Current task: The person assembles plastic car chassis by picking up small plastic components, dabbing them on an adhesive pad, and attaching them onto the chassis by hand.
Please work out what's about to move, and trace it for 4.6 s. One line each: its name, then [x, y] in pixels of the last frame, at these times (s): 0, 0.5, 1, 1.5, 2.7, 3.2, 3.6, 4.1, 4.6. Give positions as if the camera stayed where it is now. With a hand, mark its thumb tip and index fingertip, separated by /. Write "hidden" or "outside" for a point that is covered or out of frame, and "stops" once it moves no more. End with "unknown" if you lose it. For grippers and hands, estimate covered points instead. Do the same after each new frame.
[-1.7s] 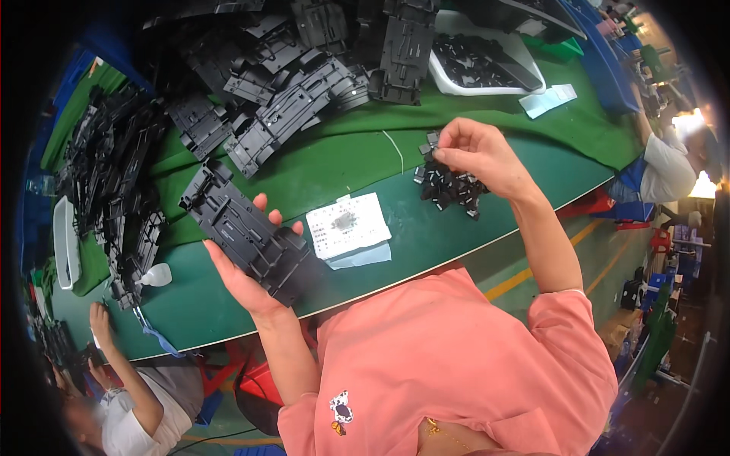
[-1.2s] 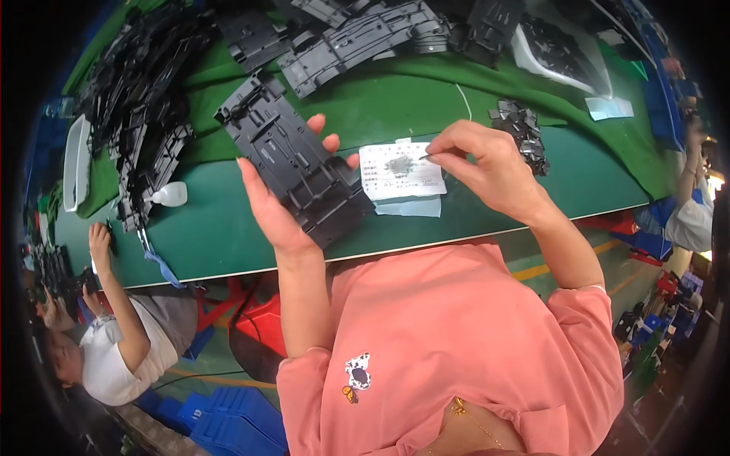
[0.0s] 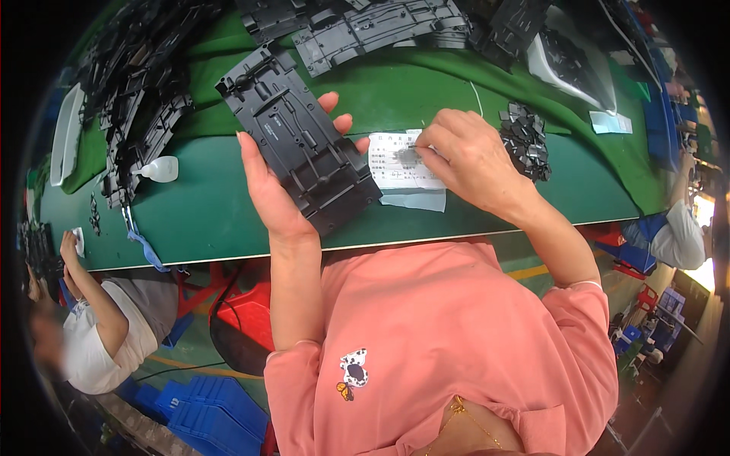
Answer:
black plastic car chassis: [299, 139] [305, 136] [311, 144] [318, 144] [315, 142] [292, 171] [293, 169] [270, 134] [273, 131]
small black plastic component: [413, 147] [426, 151] [427, 162] [412, 203] [408, 205] [403, 215] [404, 213] hidden hidden
left hand: [241, 138]/[300, 90] [246, 136]/[310, 91] [247, 141]/[315, 96] [241, 149]/[332, 91] [234, 177]/[339, 98] [231, 268]/[325, 126] [229, 265]/[323, 130] [203, 154]/[255, 87] [220, 137]/[266, 88]
right hand: [428, 153]/[431, 147] [434, 150]/[439, 151] [438, 159]/[440, 163] [441, 214]/[439, 206] [439, 224]/[438, 214] [416, 221]/[416, 236] [416, 219]/[417, 238] [496, 166]/[494, 155] [515, 114]/[513, 104]

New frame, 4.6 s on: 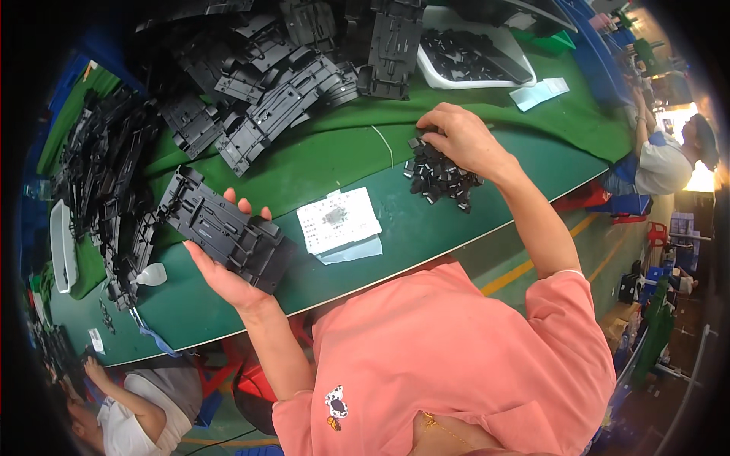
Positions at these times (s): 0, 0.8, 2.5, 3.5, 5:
black plastic car chassis: [225, 229] [232, 227] [229, 230] hidden [224, 244]
small black plastic component: hidden [422, 120] [341, 210] [349, 200] [345, 203]
right hand: [429, 134]/[425, 125] [429, 123]/[428, 119] [356, 211]/[353, 205] [360, 196]/[357, 201] [353, 196]/[353, 199]

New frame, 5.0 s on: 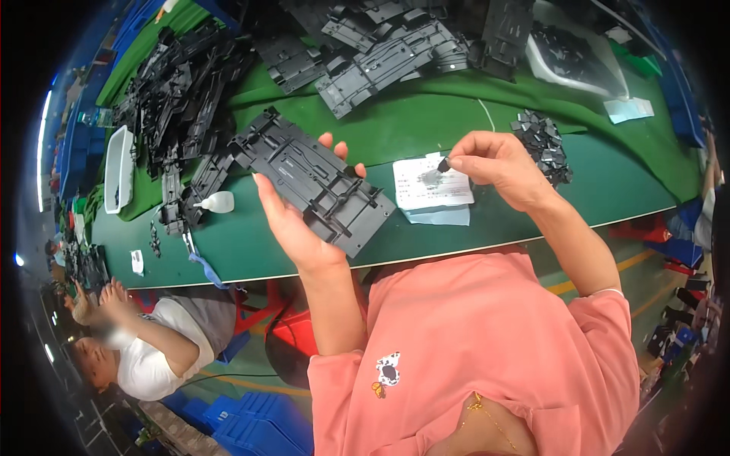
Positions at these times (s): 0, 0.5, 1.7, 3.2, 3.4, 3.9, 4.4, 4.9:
black plastic car chassis: [311, 180] [347, 162] [349, 152] [298, 167] [300, 168] [307, 171] [308, 169] [301, 169]
small black plastic component: [444, 165] [420, 207] [398, 233] [398, 224] [398, 226] [398, 227] [396, 229] hidden
left hand: [255, 181]/[297, 136] [295, 151]/[348, 117] [303, 147]/[360, 114] [296, 220]/[302, 134] [302, 223]/[306, 133] [322, 230]/[313, 127] [312, 230]/[316, 127] [265, 199]/[289, 133]
right hand: [454, 160]/[452, 164] [436, 216]/[427, 202] [424, 233]/[406, 227] [406, 221]/[411, 241] [408, 225]/[414, 241] [406, 226]/[413, 241] [407, 226]/[409, 242] [457, 202]/[444, 219]

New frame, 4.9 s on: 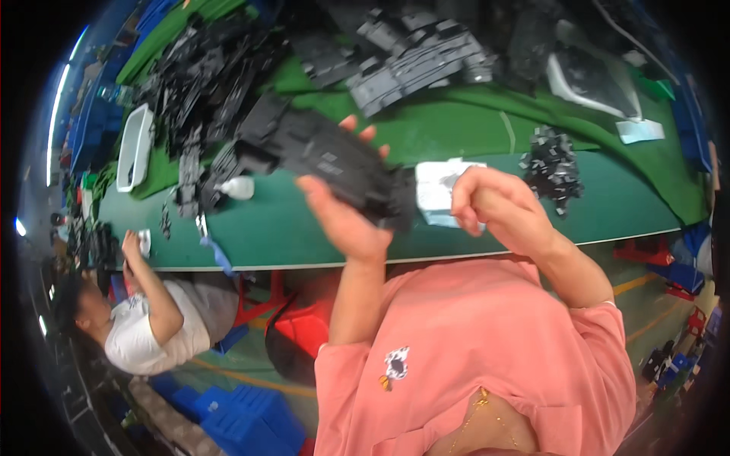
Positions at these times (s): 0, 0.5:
black plastic car chassis: [325, 160] [296, 143]
left hand: [288, 186]/[314, 125] [241, 143]/[271, 96]

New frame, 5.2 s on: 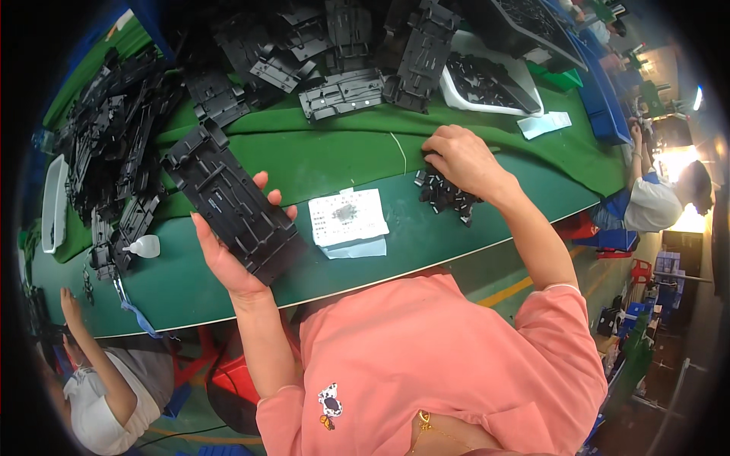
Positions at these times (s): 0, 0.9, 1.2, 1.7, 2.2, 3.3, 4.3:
black plastic car chassis: [232, 202] [230, 195] [218, 209] [172, 250] [170, 258] [167, 267] [160, 324]
small black plastic component: [427, 154] [411, 166] [398, 178] [354, 204] [351, 211] [349, 218] [340, 235]
left hand: [190, 218]/[233, 171] [189, 222]/[228, 175] [186, 225]/[225, 178] [188, 222]/[231, 175] [188, 220]/[234, 172] [186, 221]/[229, 173] [192, 236]/[250, 180]
right hand: [433, 160]/[431, 150] [419, 163]/[406, 158] [405, 174]/[395, 169] [368, 203]/[364, 198] [378, 212]/[361, 207] [366, 219]/[361, 215] [365, 235]/[358, 229]

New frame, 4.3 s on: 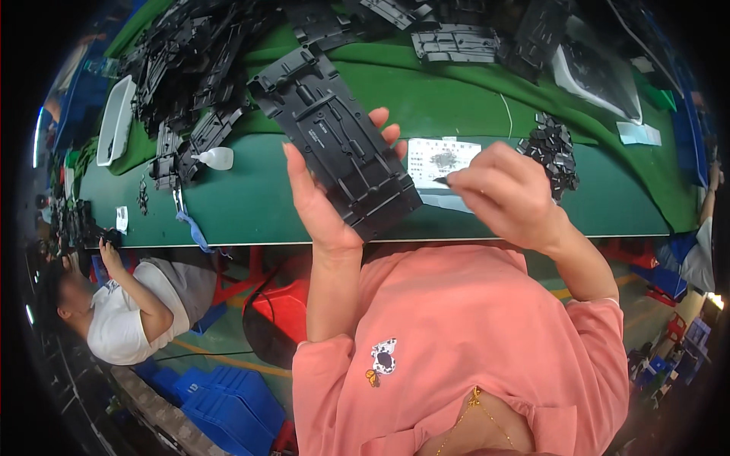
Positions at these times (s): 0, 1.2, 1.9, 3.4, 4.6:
black plastic car chassis: [336, 142] [347, 137] [323, 148] [318, 133] [321, 131]
small black plastic component: [440, 180] [429, 198] [429, 205] hidden hidden
small black plastic component: hidden hidden hidden [539, 117] [474, 140]
left hand: [276, 150]/[352, 105] [284, 158]/[373, 108] [259, 208]/[348, 118] [268, 142]/[316, 101] [271, 141]/[327, 100]
right hand: [465, 187]/[462, 179] [459, 215]/[454, 203] [438, 207]/[440, 214] [547, 120]/[543, 113] [484, 142]/[466, 132]

